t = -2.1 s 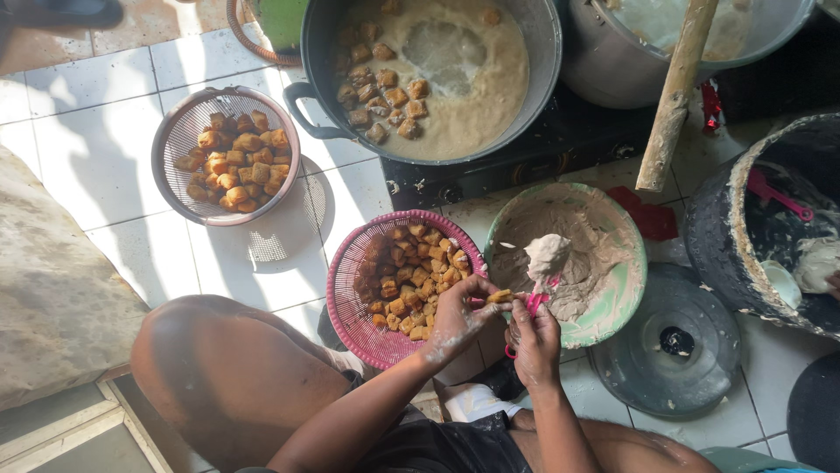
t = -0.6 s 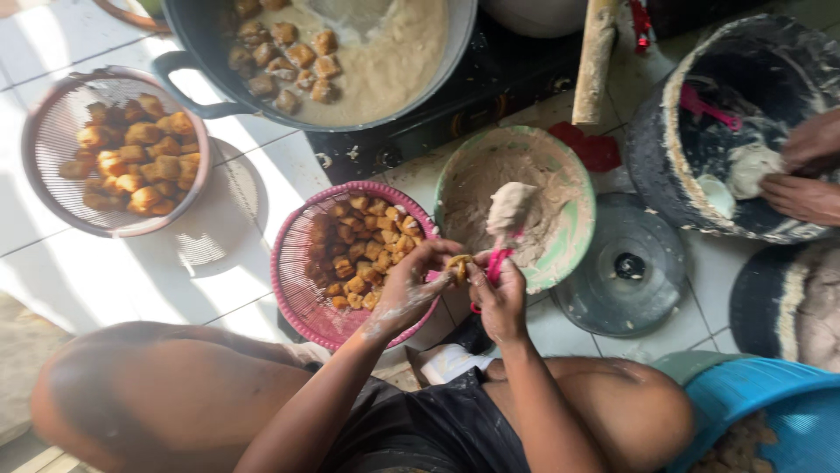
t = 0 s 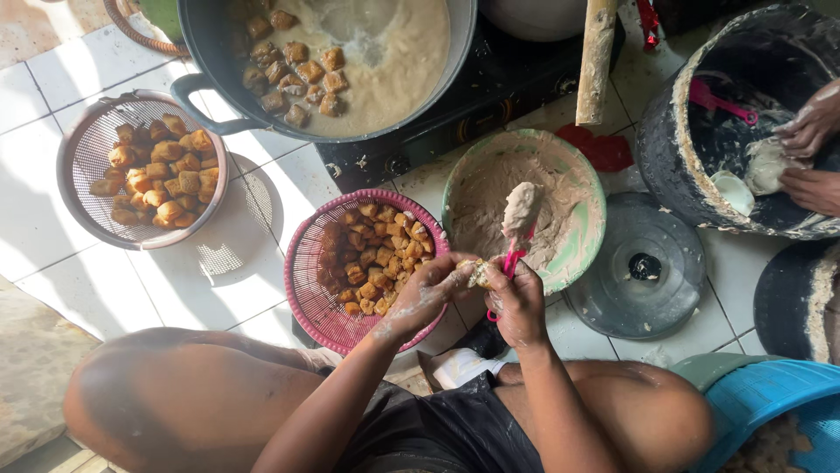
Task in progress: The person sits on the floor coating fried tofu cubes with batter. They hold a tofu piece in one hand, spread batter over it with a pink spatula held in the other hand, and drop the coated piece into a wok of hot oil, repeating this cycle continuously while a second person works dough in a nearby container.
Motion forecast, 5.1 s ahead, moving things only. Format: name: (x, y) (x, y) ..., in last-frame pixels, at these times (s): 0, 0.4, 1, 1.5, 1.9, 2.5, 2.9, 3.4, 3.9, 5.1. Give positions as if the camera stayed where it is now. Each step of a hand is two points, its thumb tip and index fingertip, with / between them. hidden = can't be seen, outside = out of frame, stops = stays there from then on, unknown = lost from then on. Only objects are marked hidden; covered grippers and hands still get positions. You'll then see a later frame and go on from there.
pink spatula: (513, 254) (489, 253) (479, 252) (501, 227) (502, 233) (490, 238) (485, 239) (474, 245) (461, 249) (457, 244)
fried tofu cube: (479, 272) (444, 222) (429, 232) (308, 94) hidden hidden hidden hidden hidden hidden
fried tofu cube: hidden hidden hidden hidden hidden hidden (451, 254) (441, 255) (435, 261) (416, 229)
left hand: (465, 269)/(474, 269) (439, 232)/(443, 226) (437, 248)/(427, 211) (320, 98)/(274, 47) (368, 215)/(354, 197) (367, 260)/(355, 251) (445, 262)/(448, 245) (434, 264)/(445, 246) (436, 267)/(441, 251) (425, 228)/(423, 216)
right hand: (492, 269)/(492, 269) (491, 269)/(466, 267) (487, 268)/(491, 242) (504, 254)/(498, 240) (508, 252)/(510, 240) (490, 248)/(483, 247) (471, 255)/(474, 258) (458, 262)/(459, 254) (449, 266)/(445, 263) (459, 262)/(446, 261)

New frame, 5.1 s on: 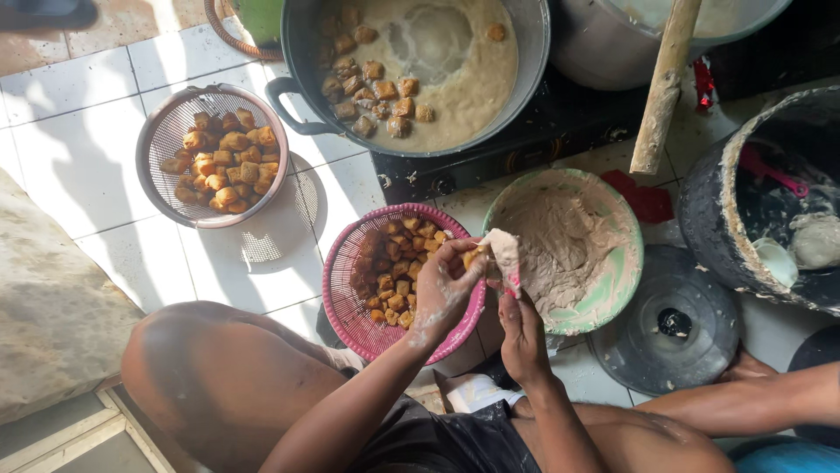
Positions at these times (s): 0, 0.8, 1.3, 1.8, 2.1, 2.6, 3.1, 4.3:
pink spatula: (511, 279) (530, 274) (539, 277) (521, 279) (536, 268) (535, 268) (533, 267) (537, 259)
fried tofu cube: (474, 258) (438, 210) hidden hidden hidden hidden hidden hidden
left hand: (484, 258)/(481, 246) (449, 226)/(440, 207) (405, 204)/(396, 181) (411, 307)/(415, 280) (416, 311)/(411, 283) (418, 317)/(410, 286) (417, 317)/(409, 287) (423, 283)/(411, 271)
right hand: (511, 297)/(495, 293) (535, 292)/(543, 277) (545, 286)/(544, 279) (522, 288)/(516, 283) (533, 281)/(525, 270) (534, 277)/(525, 266) (533, 278)/(524, 265) (542, 270)/(529, 261)

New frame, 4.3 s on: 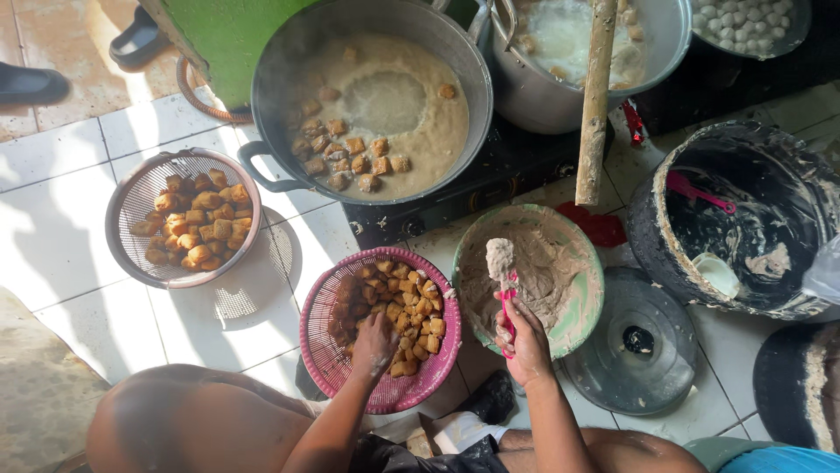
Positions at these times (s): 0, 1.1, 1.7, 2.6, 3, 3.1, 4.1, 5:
pink spatula: (505, 293) (481, 303) (478, 306) (485, 312) (486, 302) (489, 303) (504, 298) (493, 292)
fried tofu cube: hidden hidden hidden hidden hidden hidden (481, 314) (459, 272)
left hand: (401, 325)/(389, 315) (448, 332)/(445, 323) (442, 332)/(443, 324) (392, 342)/(380, 337) (411, 321)/(403, 315) (418, 317)/(415, 310) (466, 314)/(474, 315) (440, 281)/(442, 257)
right hand: (511, 302)/(498, 295) (455, 327)/(462, 321) (453, 329)/(461, 325) (483, 319)/(485, 309) (484, 307)/(475, 305) (488, 307)/(482, 305) (485, 310)/(488, 307) (499, 309)/(498, 292)

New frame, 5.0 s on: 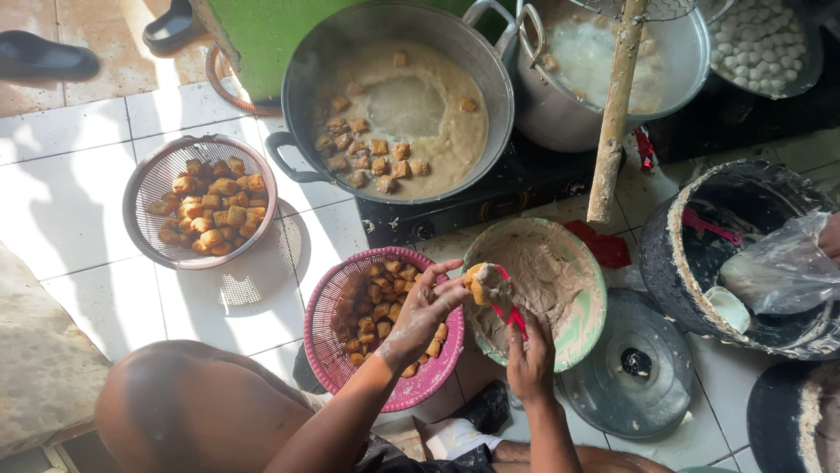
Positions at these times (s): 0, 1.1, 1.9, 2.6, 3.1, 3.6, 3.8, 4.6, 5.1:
pink spatula: (508, 306) (503, 330) (518, 306) (505, 311) (502, 312) (502, 312) (497, 315) (493, 316) (501, 315)
fried tofu cube: hidden hidden hidden hidden (470, 335) (467, 331) (461, 330) (470, 315) (472, 326)
left hand: (458, 290)/(461, 266) (411, 358)/(387, 311) (391, 350)/(381, 336) (458, 320)/(450, 309) (473, 346)/(471, 326) (467, 338)/(463, 331) (464, 338)/(462, 332) (464, 321)/(463, 323) (455, 319)/(460, 323)
right hand: (513, 323)/(513, 307) (511, 340)/(507, 334) (516, 316)/(512, 307) (483, 322)/(488, 322) (480, 327)/(485, 323) (474, 331)/(482, 321) (470, 330)/(479, 324) (467, 328)/(472, 322) (482, 329)/(483, 326)

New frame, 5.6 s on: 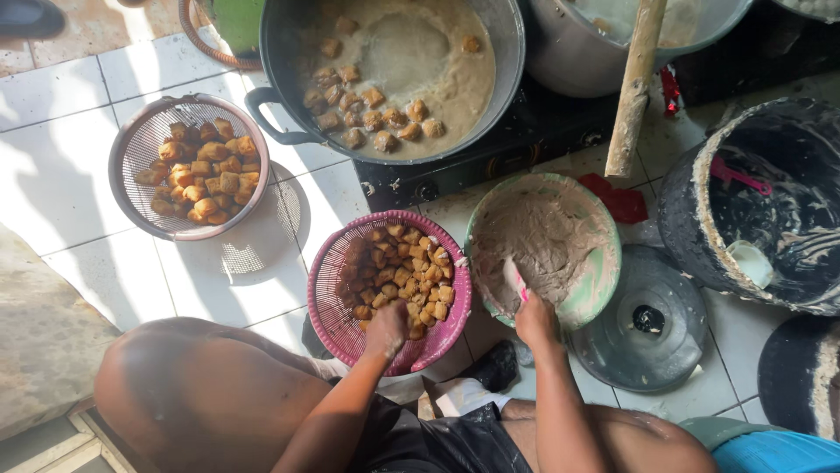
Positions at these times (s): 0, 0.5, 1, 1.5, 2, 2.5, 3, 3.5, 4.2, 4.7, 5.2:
pink spatula: (520, 286) (501, 290) (506, 273) (523, 274) (554, 262) (508, 298) (516, 275) (524, 280) (540, 283) (520, 273) (527, 274)
fried tofu cube: hidden hidden hidden hidden hidden hidden hidden (476, 292) (499, 300) (488, 244) (491, 256)
left hand: (414, 309)/(408, 307) (434, 331)/(414, 329) (467, 245)/(465, 243) (481, 272)/(481, 240) (398, 140)/(358, 105) (413, 307)/(389, 272) (392, 328)/(391, 303) (477, 302)/(479, 286) (489, 304)/(494, 295) (487, 253)/(487, 241) (493, 278)/(495, 243)
right hand: (518, 294)/(520, 289) (498, 299)/(491, 294) (516, 290)/(492, 289) (534, 295)/(540, 283) (551, 281)/(534, 280) (517, 306)/(513, 304) (517, 282)/(509, 275) (499, 292)/(504, 288) (511, 293)/(514, 289) (523, 292)/(496, 289) (528, 292)/(539, 261)

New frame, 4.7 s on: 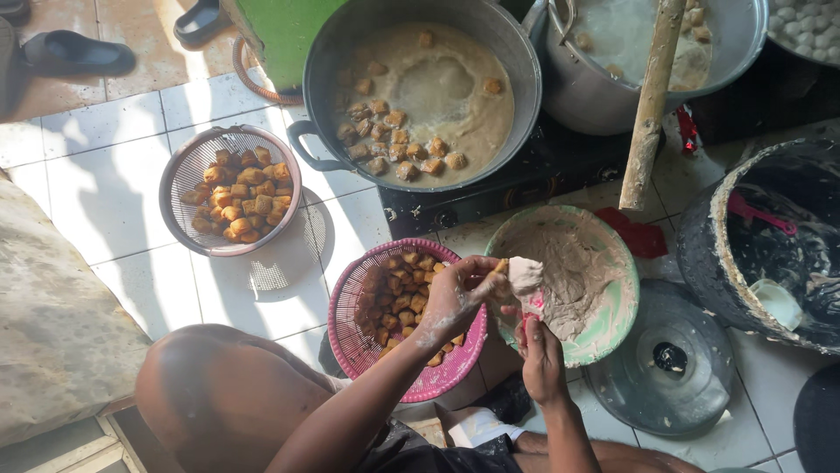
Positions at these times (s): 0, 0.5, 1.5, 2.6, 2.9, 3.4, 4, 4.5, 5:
pink spatula: (532, 301) (537, 301) (553, 295) (555, 319) (551, 313) (548, 317) (553, 317) (556, 320) (563, 317)
left hand: (498, 279)/(499, 268) (503, 303)/(506, 269) (425, 156)/(391, 109) (424, 305)/(421, 277) (425, 309)/(417, 281) (518, 334)/(515, 313) (520, 331)/(520, 319) (516, 328)/(516, 319) (520, 333)/(527, 332)
right hand: (534, 320)/(508, 316) (538, 319)/(549, 289) (548, 315)/(547, 309) (554, 332)/(547, 323) (544, 322)/(547, 332) (523, 328)/(527, 322) (530, 330)/(533, 321) (527, 333)/(531, 322) (538, 331)/(540, 323)

